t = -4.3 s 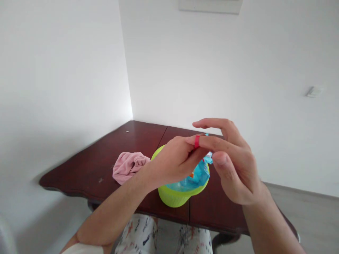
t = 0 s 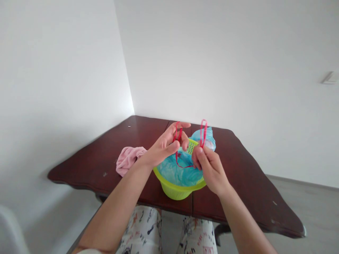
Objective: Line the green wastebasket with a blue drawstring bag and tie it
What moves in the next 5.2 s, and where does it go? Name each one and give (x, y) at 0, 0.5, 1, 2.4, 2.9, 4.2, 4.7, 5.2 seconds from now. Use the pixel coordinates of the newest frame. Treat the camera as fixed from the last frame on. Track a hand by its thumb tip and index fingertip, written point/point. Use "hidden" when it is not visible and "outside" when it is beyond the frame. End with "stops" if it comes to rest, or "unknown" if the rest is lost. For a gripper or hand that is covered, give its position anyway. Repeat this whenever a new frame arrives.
blue bag with red drawstring: (180, 168) (179, 165) (180, 168) (186, 177) (180, 180) (179, 172) (181, 177) (189, 170)
left hand: (179, 141)/(191, 128) (165, 127)/(176, 126) (165, 122)/(169, 126) (200, 126)/(204, 145) (190, 120)/(198, 134) (199, 166)/(195, 165) (199, 163)/(188, 177) (182, 137)/(192, 154)
right hand: (197, 147)/(197, 162) (190, 154)/(189, 157) (194, 155)/(192, 154) (189, 153)/(186, 142) (179, 164)/(172, 160) (184, 169)/(177, 165) (194, 166)/(192, 159) (193, 179)/(190, 181)

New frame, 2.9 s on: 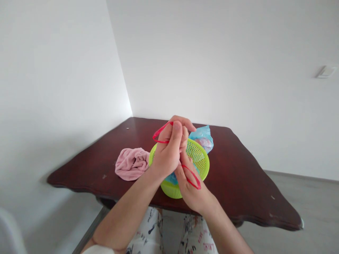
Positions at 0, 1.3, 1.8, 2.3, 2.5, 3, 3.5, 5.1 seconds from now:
blue bag with red drawstring: (173, 177) (175, 170) (175, 174) (183, 168) (189, 168) (189, 188) (187, 167) (216, 129)
left hand: (179, 118)/(190, 132) (194, 164)/(191, 163) (194, 160)/(183, 175) (176, 135)/(186, 152) (188, 157)/(184, 186) (195, 185)/(214, 157) (172, 175)/(191, 182) (141, 168)/(134, 157)
right hand: (174, 162)/(168, 159) (180, 167)/(174, 163) (188, 163)/(186, 157) (188, 177)/(185, 178) (202, 179)/(195, 160) (190, 166)/(183, 165) (219, 138)/(224, 145) (231, 129)/(226, 135)

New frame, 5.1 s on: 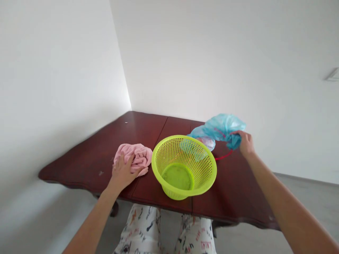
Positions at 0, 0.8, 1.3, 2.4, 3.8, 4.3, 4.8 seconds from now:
blue bag with red drawstring: (222, 128) (234, 149) stops
pink cloth: (133, 157) (156, 159) (197, 163) (194, 176) (191, 167) (177, 167) (190, 173)
right hand: (237, 130)/(231, 135) (249, 196)/(255, 186) (197, 149)/(200, 134) (180, 166)/(184, 166) (186, 173)/(190, 170) (173, 171)/(171, 173) (189, 168)/(186, 170)

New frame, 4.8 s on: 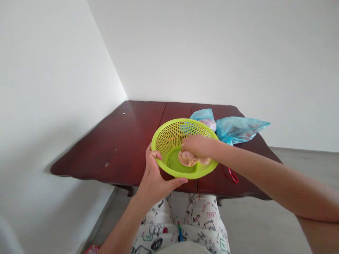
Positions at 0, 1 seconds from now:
pink cloth: (192, 158) (182, 157)
left hand: (184, 178)/(161, 160) (180, 167)/(161, 152)
right hand: (191, 152)/(188, 154) (180, 157)/(174, 157)

